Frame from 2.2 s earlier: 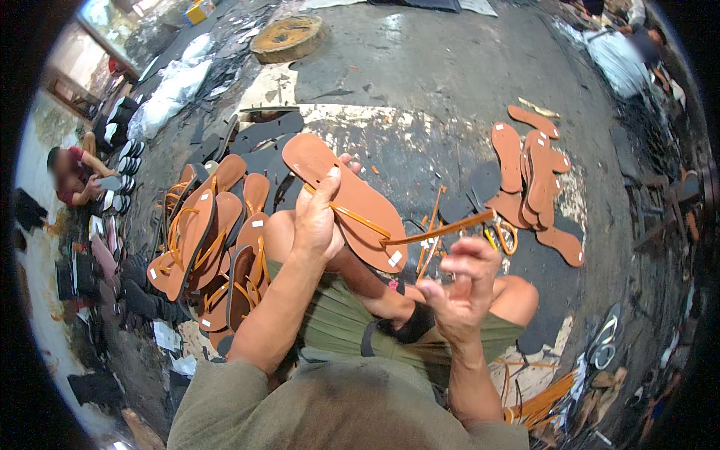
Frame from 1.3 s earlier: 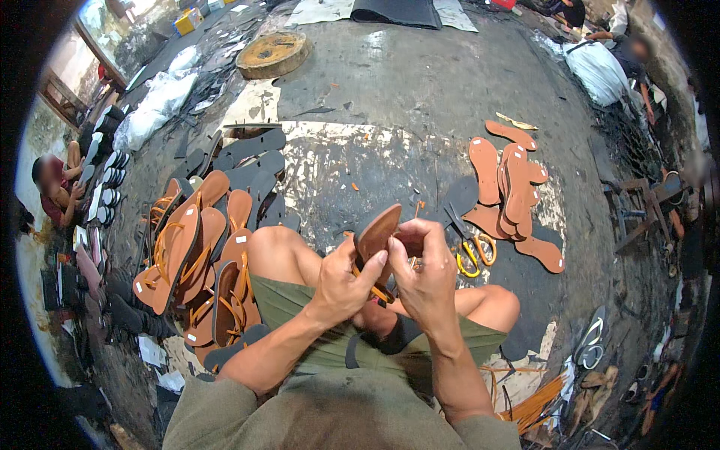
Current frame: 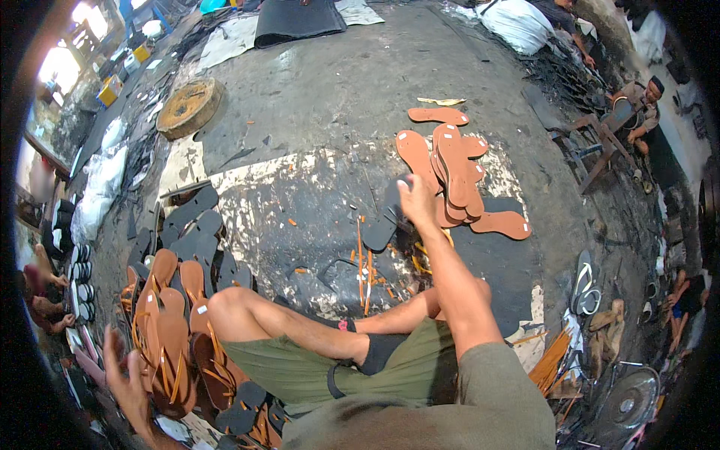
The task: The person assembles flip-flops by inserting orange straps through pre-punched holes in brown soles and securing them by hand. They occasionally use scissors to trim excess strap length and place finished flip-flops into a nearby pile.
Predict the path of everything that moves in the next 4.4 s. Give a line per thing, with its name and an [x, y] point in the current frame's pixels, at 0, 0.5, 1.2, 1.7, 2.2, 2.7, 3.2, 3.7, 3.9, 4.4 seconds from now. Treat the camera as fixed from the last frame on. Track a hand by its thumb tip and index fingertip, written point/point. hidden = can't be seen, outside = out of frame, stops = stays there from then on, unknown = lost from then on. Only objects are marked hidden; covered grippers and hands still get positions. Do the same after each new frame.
brown flip-flop sole with dark underside: [249, 334] [199, 379] stops
brown flip-flop sole with dark underside: [385, 218] [331, 160] [287, 379] [287, 379] [287, 379] [287, 379] [293, 375] [285, 343] [302, 321] [303, 301]
pair of thin orange straps: [364, 268] [364, 268] [288, 250] [318, 264] [316, 292] [320, 286] [451, 347] [423, 358] [336, 304] [328, 290]
left hand: [134, 355]/[116, 328] [305, 265]/[269, 211] [259, 278]/[249, 255] [261, 289]/[257, 269] [304, 300]/[309, 278] [314, 297]/[316, 280] [292, 355]/[274, 323] [282, 317]/[274, 292] [299, 301]/[293, 277] [309, 303]/[299, 277]
right hand: [388, 186]/[400, 181] [329, 188]/[336, 169] [303, 265]/[306, 258] [333, 281]/[324, 266] [343, 305]/[330, 290] [323, 306]/[319, 293] outside outside [344, 328]/[343, 316] [318, 300]/[323, 292]

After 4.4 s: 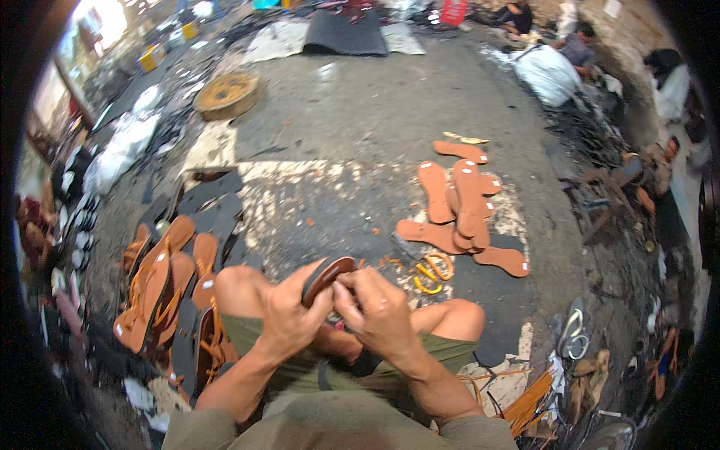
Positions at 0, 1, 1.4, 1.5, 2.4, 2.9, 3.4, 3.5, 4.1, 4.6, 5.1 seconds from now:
brown flip-flop sole with dark underside: [328, 279] [351, 262] [350, 272] [356, 271] [301, 265] [317, 276] [317, 271] [330, 271] [331, 279] [320, 281] hidden
pair of thin orange straps: [349, 278] [384, 283] [336, 318] [351, 308] [350, 298] [334, 322] [340, 315] [343, 307] [343, 291] [325, 308] hidden
left hand: [326, 288]/[323, 262] [305, 280]/[305, 269] [333, 311]/[340, 291] [336, 325]/[348, 311] [295, 239]/[289, 221] [332, 275]/[333, 262] [340, 277]/[334, 265] [343, 278]/[333, 257] [331, 289]/[335, 268] [303, 299]/[300, 264] [152, 309]/[144, 281]
right hand: [337, 286]/[344, 280] [363, 267]/[349, 264] [359, 270]/[346, 264] [363, 270]/[350, 264] [376, 268]/[393, 260] [347, 273]/[355, 271] [351, 274]/[357, 268] [352, 275]/[357, 269] [343, 291]/[351, 289] [335, 306]/[348, 294] [272, 380]/[268, 366]

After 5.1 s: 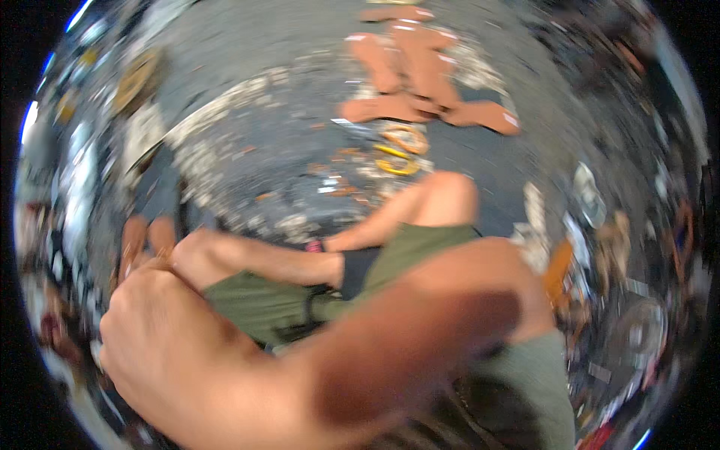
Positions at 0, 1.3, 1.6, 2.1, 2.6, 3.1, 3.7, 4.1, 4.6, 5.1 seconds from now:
handful of long orange straps: hidden [588, 316] [626, 322] [684, 188] [267, 95] [168, 90] [134, 105] [185, 104] [242, 105] [231, 110]
large tied bundle of orange straps: [558, 276] [558, 276] [558, 320] [593, 343] [593, 343] [533, 283] [578, 315] stops
left hand: [138, 327]/[122, 305] [266, 190]/[275, 168] [328, 149]/[345, 121] [451, 111]/[451, 60] unknown
right hand: [208, 367]/[196, 353] [594, 305]/[593, 306] [651, 296]/[641, 292] [669, 202]/[667, 181] [473, 200]/[468, 181] [482, 252]/[510, 245] [475, 233]/[492, 204] [349, 141]/[361, 93] [244, 150]/[252, 132] [253, 170]/[259, 155]

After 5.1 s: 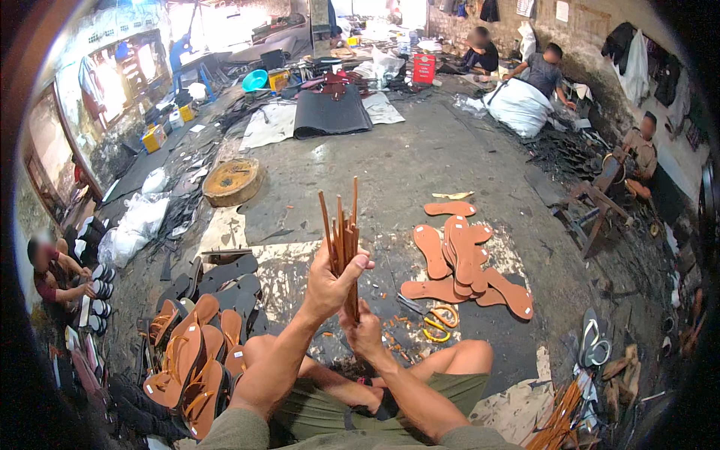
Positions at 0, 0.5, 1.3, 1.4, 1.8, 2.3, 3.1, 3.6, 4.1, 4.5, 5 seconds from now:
handful of long orange straps: [347, 268] [363, 275] [305, 239] [331, 237] [357, 256] [367, 269] [372, 278] [367, 281] [367, 271] [367, 274] [373, 277]
left hand: [364, 251]/[355, 227] [377, 251]/[395, 248] [313, 207]/[327, 207] [344, 211]/[359, 207] [375, 224]/[377, 197] [388, 249]/[407, 245] [388, 243]/[409, 252] [382, 248]/[411, 259] [386, 240]/[401, 229] [383, 233]/[399, 235] [377, 241]/[397, 237]
right hand: [340, 311]/[345, 301] [410, 202]/[407, 179] [504, 197]/[492, 178] [421, 215]/[413, 195] [391, 222]/[388, 207] [395, 220]/[388, 214] [408, 216]/[395, 198] [392, 226]/[383, 217] [408, 213]/[402, 194] [400, 219]/[393, 198] [413, 213]/[404, 203]

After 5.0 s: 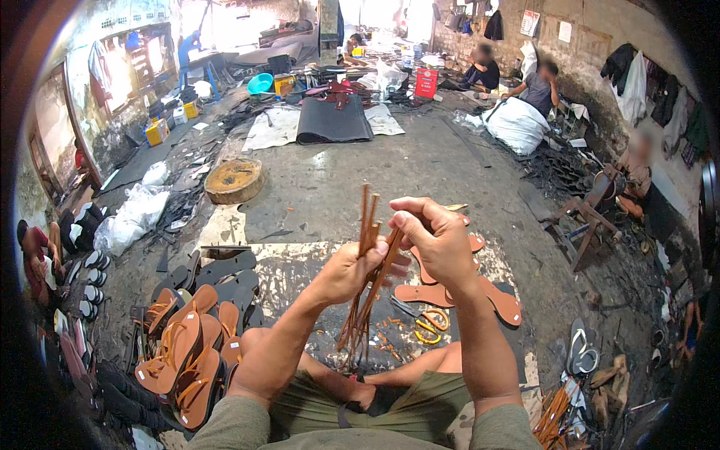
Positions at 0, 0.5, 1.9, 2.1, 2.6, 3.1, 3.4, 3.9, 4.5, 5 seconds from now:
handful of long orange straps: [369, 270] [467, 235] [361, 261] [379, 252] [359, 281] [360, 273] [359, 278] [362, 284] [314, 266] [303, 272]
single thin orange strap: hidden hidden hidden hidden hidden hidden hidden [279, 403] [282, 425] [342, 393]
left hand: [374, 237]/[391, 235] [242, 197]/[253, 199] [353, 202]/[359, 206] [378, 216]/[382, 220] [365, 249]/[395, 239] [371, 251]/[391, 252] [369, 257]/[388, 266] [379, 253]/[386, 291] [295, 204]/[315, 210] [272, 214]/[305, 216]
right hand: [407, 212]/[399, 204] [540, 175]/[531, 166] [416, 188]/[414, 187] [398, 189]/[394, 177] [392, 195]/[387, 177] [400, 188]/[393, 175] [395, 192]/[378, 181] [380, 201]/[370, 190] [306, 423]/[293, 406] [304, 447]/[304, 445]

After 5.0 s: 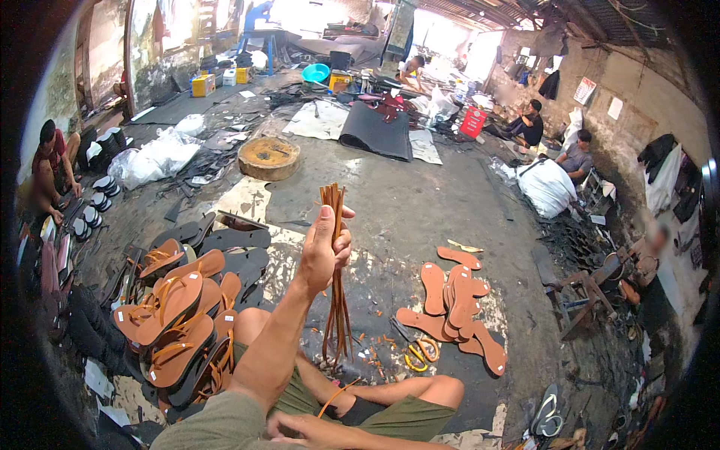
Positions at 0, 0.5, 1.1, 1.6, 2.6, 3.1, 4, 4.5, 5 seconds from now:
handful of long orange straps: [336, 270] [364, 289] [387, 294] [380, 306] [358, 294] [350, 315] [329, 298] [358, 324] [354, 330]
yellow-handled scissors: [415, 348] [415, 348] [415, 348] [415, 348] [415, 348] [415, 348] [394, 340] [386, 341] [385, 351]
single thin orange strap: [334, 396] [402, 283] hidden hidden hidden hidden hidden hidden hidden
left hand: [326, 206]/[353, 218] [368, 243]/[381, 258] [406, 248]/[419, 266] [408, 253]/[412, 286] [302, 215]/[333, 228] [336, 244]/[343, 263] [349, 279]/[351, 278] [362, 327]/[380, 306] [355, 340]/[384, 321]
right hand: [275, 439]/[274, 436] [384, 298]/[387, 287] [428, 244]/[430, 211] [427, 261]/[421, 246] [406, 332]/[402, 326] [338, 316]/[335, 310] [387, 345]/[379, 348] [384, 348]/[351, 351] [381, 355]/[356, 376]

